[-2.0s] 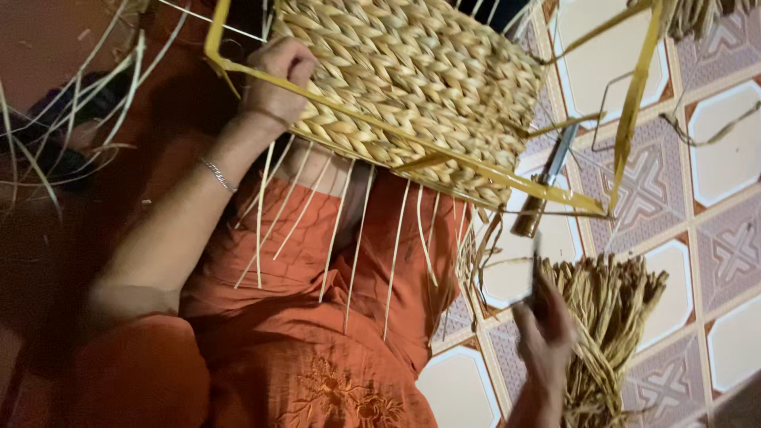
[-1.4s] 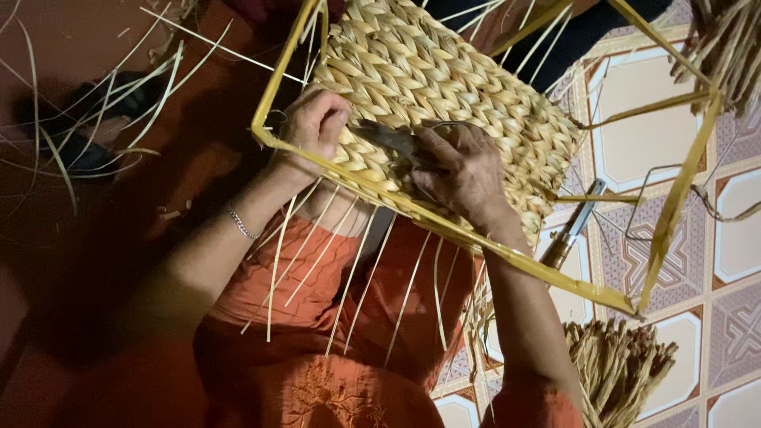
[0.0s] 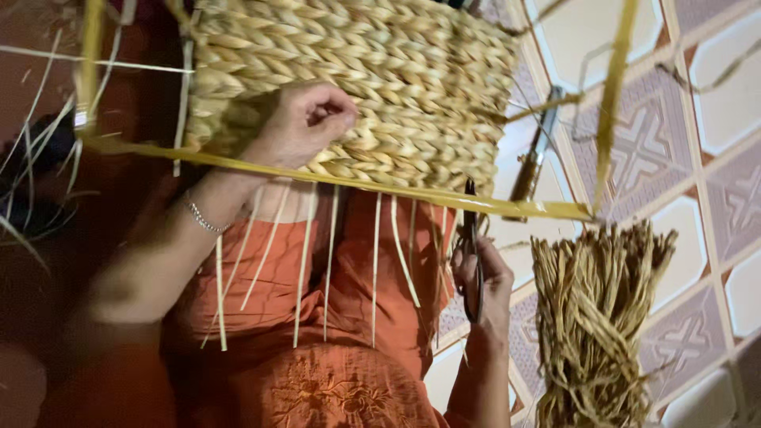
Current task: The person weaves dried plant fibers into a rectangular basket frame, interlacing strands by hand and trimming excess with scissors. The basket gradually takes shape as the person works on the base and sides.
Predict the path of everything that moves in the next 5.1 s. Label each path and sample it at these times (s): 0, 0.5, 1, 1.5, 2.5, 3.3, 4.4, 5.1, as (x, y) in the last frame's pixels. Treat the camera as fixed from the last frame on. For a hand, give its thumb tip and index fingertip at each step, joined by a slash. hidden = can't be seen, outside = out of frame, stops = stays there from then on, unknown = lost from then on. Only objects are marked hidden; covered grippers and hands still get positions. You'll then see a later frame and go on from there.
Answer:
woven rectangular basket with wire frame: (351, 93) (389, 107) (403, 104) (406, 109) (400, 108) (394, 116) (429, 184) (433, 200)
black scissors: (471, 252) (482, 259) (479, 219) (474, 211) (471, 241) (476, 235) (511, 317) (515, 335)
left hand: (351, 119)/(352, 115) (445, 174)/(441, 170) (456, 157)/(446, 159) (461, 161)/(451, 163) (466, 160)/(473, 168) (460, 183)/(462, 187) (422, 322)/(424, 317) (551, 258)/(538, 264)
right hand: (467, 254)/(464, 234) (461, 267)/(488, 239) (458, 239)/(497, 212) (458, 232)/(490, 200) (460, 258)/(490, 228) (458, 249)/(495, 218) (500, 326)/(523, 319) (574, 287)/(576, 271)

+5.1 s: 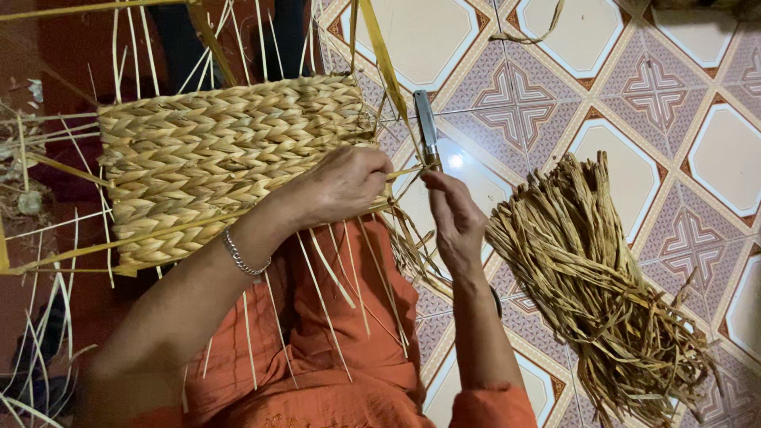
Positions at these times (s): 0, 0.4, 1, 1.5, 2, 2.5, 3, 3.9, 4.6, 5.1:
woven rectangular basket with wire frame: (238, 164) (235, 166) (223, 165) (211, 163) (197, 156) (178, 161) (215, 160) (237, 169) (145, 199) (165, 189)
left hand: (377, 173)/(382, 187) (408, 172)/(403, 184) (405, 170)/(402, 180) (396, 173)/(401, 181) (403, 170)/(401, 171) (407, 149)/(421, 139) (77, 293)/(75, 291) (166, 302)/(155, 280) (30, 300)/outside (188, 231)/(185, 233)
right hand: (434, 195)/(428, 182) (432, 172)/(424, 166) (427, 163)/(418, 162) (390, 80)/(401, 80) (401, 66)/(407, 65) (379, 46)/(397, 74) (437, 143)/(438, 151) (268, 314)/(269, 310) (199, 274)/(191, 266) (224, 269)/(215, 270)

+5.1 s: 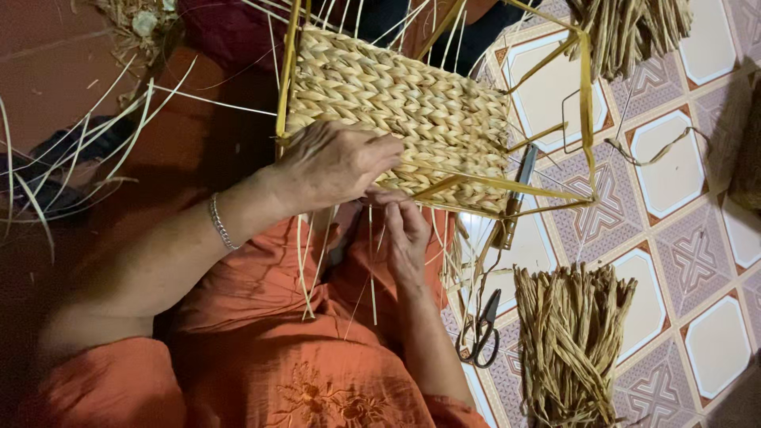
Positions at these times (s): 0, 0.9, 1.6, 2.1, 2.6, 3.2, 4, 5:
woven rectangular basket with wire frame: (398, 119) (411, 124) (410, 131) (418, 157) (411, 138) (412, 130) (411, 125) (408, 115)
right hand: (390, 202)/(378, 198) (362, 253)/(352, 249) (395, 197)/(398, 178) (379, 258)/(377, 249) (410, 207)/(415, 201) (416, 198)/(414, 186) (368, 210)/(371, 201) (387, 190)/(378, 181)

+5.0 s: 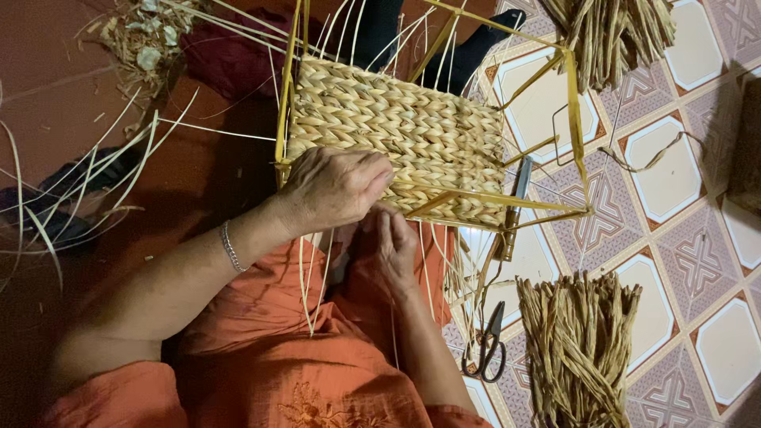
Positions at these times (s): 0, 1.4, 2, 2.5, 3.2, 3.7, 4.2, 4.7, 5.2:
woven rectangular basket with wire frame: (396, 143) (404, 171) (394, 163) (395, 150) (396, 139) (400, 132) (400, 144) (404, 164) (402, 163)
left hand: (391, 177)/(381, 175) (408, 173)/(396, 170) (379, 154)/(397, 157) (309, 223)/(311, 217) (308, 154)/(315, 152) (332, 81)/(331, 66) (261, 143)/(261, 136) (376, 187)/(347, 193) (373, 186)/(338, 189)
right hand: (380, 213)/(371, 205) (339, 263)/(333, 257) (355, 229)/(354, 227) (369, 199)/(368, 203) (380, 206)/(378, 210) (374, 203)/(372, 206) (359, 207)/(355, 209) (367, 218)/(363, 219) (345, 268)/(340, 268)

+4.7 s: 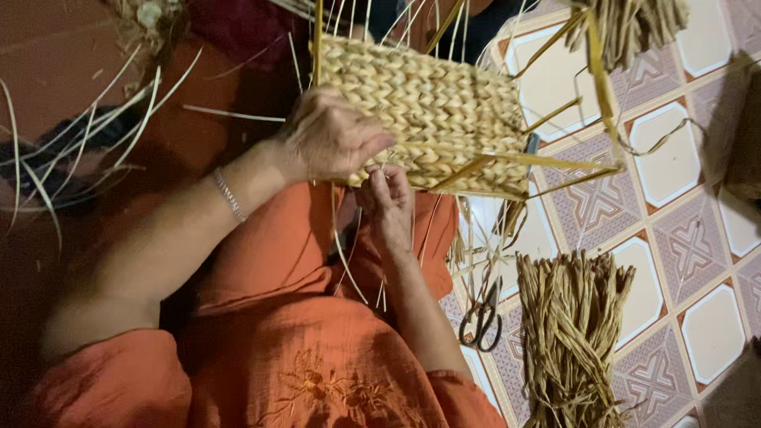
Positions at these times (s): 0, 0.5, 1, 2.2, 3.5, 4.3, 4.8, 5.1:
woven rectangular basket with wire frame: (419, 119) (418, 115) (418, 117) (415, 115) (418, 124) (441, 134) (423, 122) (427, 111)
left hand: (389, 140)/(359, 147) (388, 137)/(350, 141) (380, 149)/(370, 139) (357, 139)/(376, 142) (396, 152)/(372, 153) (394, 161)/(392, 149) (330, 77)/(329, 78) (335, 85)/(324, 87)
right hand: (377, 175)/(373, 177) (353, 225)/(348, 226) (372, 163)/(367, 162) (347, 173)/(352, 169) (371, 202)/(355, 212) (360, 203)/(368, 180) (429, 246)/(441, 227) (427, 222)/(431, 207)

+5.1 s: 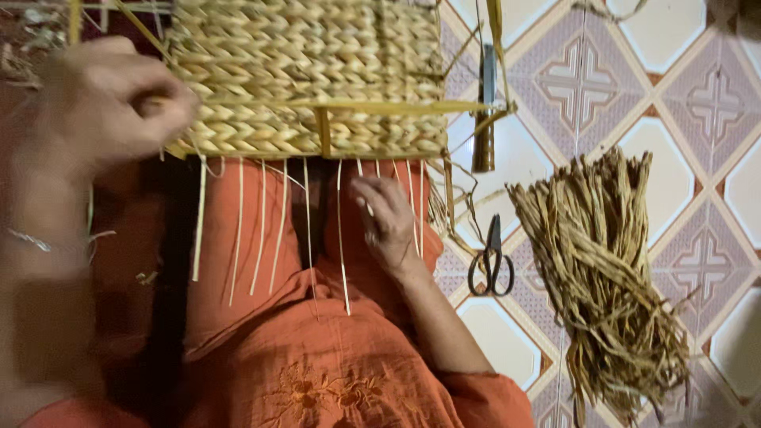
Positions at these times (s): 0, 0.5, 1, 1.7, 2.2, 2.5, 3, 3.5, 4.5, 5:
woven rectangular basket with wire frame: (307, 74) (299, 61) (301, 59) (297, 62) (303, 85) (332, 96) (314, 73) (314, 103) (312, 69) (318, 99)
left hand: (179, 88)/(171, 95) (379, 103)/(375, 103) (379, 104)/(373, 105) (375, 103)/(365, 98) (362, 95)/(350, 100) (331, 83)/(323, 89) (364, 103)/(351, 107) (356, 104)/(348, 107) (379, 108)/(368, 92) (348, 94)/(351, 110)
right hand: (362, 196)/(356, 180) (373, 167)/(358, 184) (361, 208)/(353, 224) (361, 122)/(358, 123) (537, 211)/(522, 208) (405, 235)/(397, 214) (404, 151)/(406, 148) (388, 216)/(385, 204) (375, 156)/(377, 160) (428, 182)/(425, 172)

